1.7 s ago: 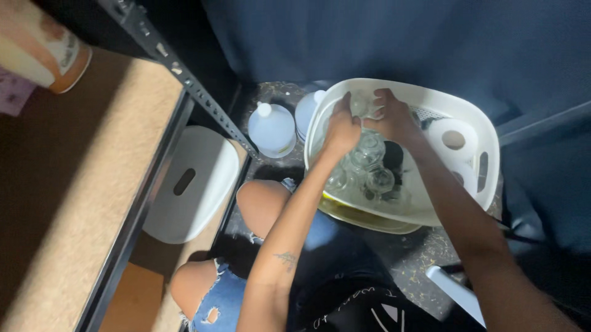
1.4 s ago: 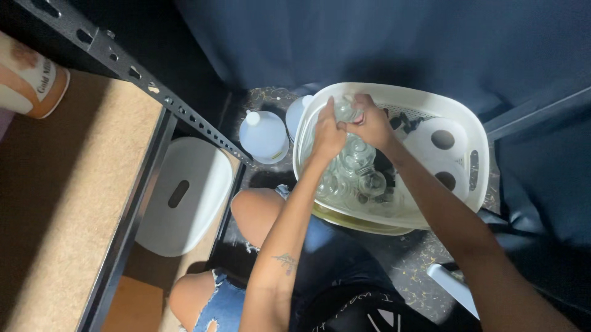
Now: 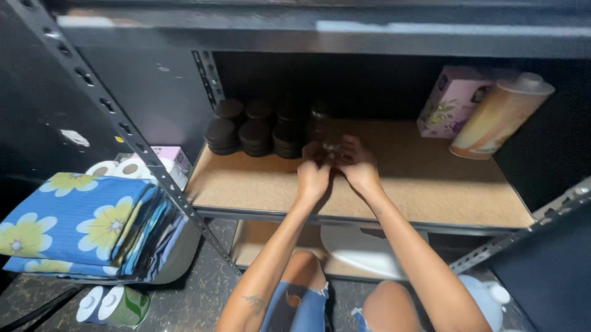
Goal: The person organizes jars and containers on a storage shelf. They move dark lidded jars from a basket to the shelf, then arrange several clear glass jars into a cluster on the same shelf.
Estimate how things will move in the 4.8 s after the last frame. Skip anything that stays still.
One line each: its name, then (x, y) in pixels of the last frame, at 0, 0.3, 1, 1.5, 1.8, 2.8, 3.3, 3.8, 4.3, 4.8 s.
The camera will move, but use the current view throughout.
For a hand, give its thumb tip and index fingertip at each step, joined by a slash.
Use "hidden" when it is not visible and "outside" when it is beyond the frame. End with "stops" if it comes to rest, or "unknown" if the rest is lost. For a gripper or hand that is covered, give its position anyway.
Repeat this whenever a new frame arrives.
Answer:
clear glass jar: (330, 150) (319, 133) (319, 132) (321, 133) (317, 131) stops
clear glass jar: hidden hidden hidden hidden hidden hidden outside outside (371, 203) (314, 157)
left hand: (334, 151)/(325, 153) (321, 150)/(309, 139) (325, 153)/(310, 141) (328, 152)/(313, 142) (343, 166)/(333, 159) outside outside outside (372, 226)/(364, 185) (319, 171)/(307, 156)
right hand: (329, 162)/(344, 136) (315, 146)/(331, 126) (315, 145)/(330, 127) (320, 149)/(339, 125) (338, 169)/(357, 141) outside outside outside (371, 230)/(383, 193) (309, 177)/(319, 160)

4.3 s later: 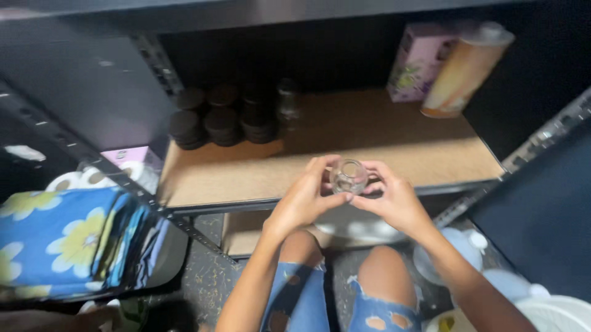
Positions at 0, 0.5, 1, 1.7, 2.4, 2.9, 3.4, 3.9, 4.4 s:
clear glass jar: (348, 176) (289, 138) (288, 131) (287, 132) stops
clear glass jar: hidden hidden hidden hidden hidden hidden outside outside (525, 315)
left hand: (349, 200)/(337, 160) (293, 152)/(279, 139) (289, 147)/(277, 150) (288, 150)/(272, 137) (360, 193)/(353, 165) outside outside outside (500, 324)/(527, 282)
right hand: (350, 203)/(358, 165) (284, 159)/(292, 141) (280, 152)/(295, 126) (280, 150)/(291, 126) (363, 207)/(370, 169) outside/(557, 326) outside outside (504, 330)/(543, 303)

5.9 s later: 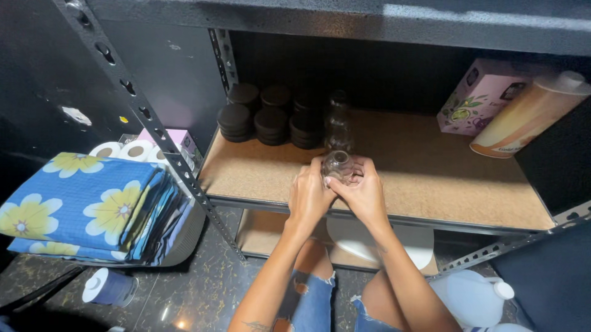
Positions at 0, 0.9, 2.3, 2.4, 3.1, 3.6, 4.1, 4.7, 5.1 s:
clear glass jar: hidden hidden hidden hidden outside outside outside outside (472, 227)
left hand: (333, 181)/(325, 165) (336, 185)/(327, 169) outside outside outside outside outside outside (464, 253)/(439, 201)
right hand: (324, 180)/(348, 158) (322, 182)/(351, 147) outside outside outside outside outside outside (447, 248)/(471, 208)

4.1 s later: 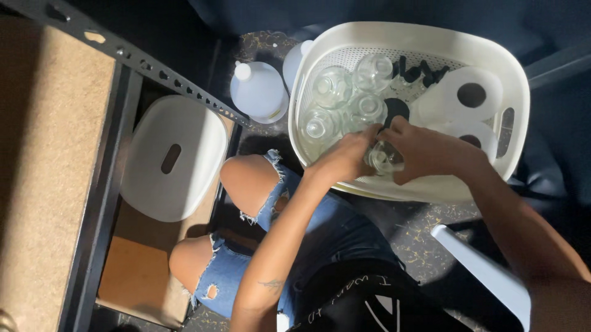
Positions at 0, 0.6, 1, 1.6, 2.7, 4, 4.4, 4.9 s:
clear glass jar: (384, 157) (177, 239) outside outside outside outside outside hidden
left hand: (373, 174)/(382, 132) (249, 225)/(196, 163) (58, 305)/outside outside outside outside outside (281, 152)/(259, 108)
right hand: (398, 180)/(380, 138) (268, 204)/(247, 137) (69, 295)/outside outside outside outside outside (280, 137)/(281, 93)

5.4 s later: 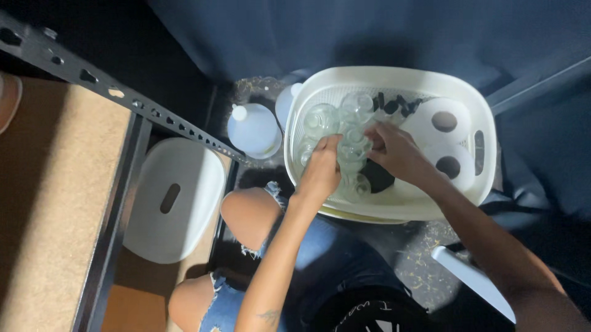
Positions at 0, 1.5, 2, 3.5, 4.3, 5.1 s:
clear glass jar: (356, 186) (344, 179) (333, 178) outside outside outside
left hand: (337, 163)/(341, 134) (336, 193)/(330, 166) (329, 200)/(319, 161) outside outside outside
right hand: (367, 153)/(368, 135) (346, 202)/(339, 172) (343, 206)/(324, 157) outside outside outside

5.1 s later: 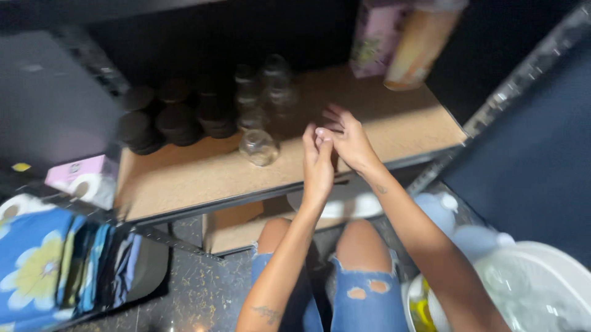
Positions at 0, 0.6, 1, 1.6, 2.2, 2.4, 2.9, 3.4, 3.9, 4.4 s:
clear glass jar: (475, 289) (475, 289) (483, 303) (480, 301) (491, 255) (443, 210) (312, 134) (289, 123) stops
left hand: (329, 139)/(312, 125) (494, 266)/(512, 251) (482, 294)/(492, 285) (487, 292)/(505, 279) (492, 266)/(506, 225) (442, 229)/(442, 182) (303, 153)/(287, 134) (298, 157)/(277, 138) (299, 154)/(277, 136) (303, 162)/(277, 141)
right hand: (319, 131)/(331, 104) (499, 266)/(513, 234) (486, 312)/(493, 282) (466, 310)/(495, 291) (483, 275)/(519, 233) (434, 233)/(460, 187) (308, 150)/(321, 123) (271, 127)/(293, 107) (274, 127)/(294, 108) (277, 130)/(298, 109)

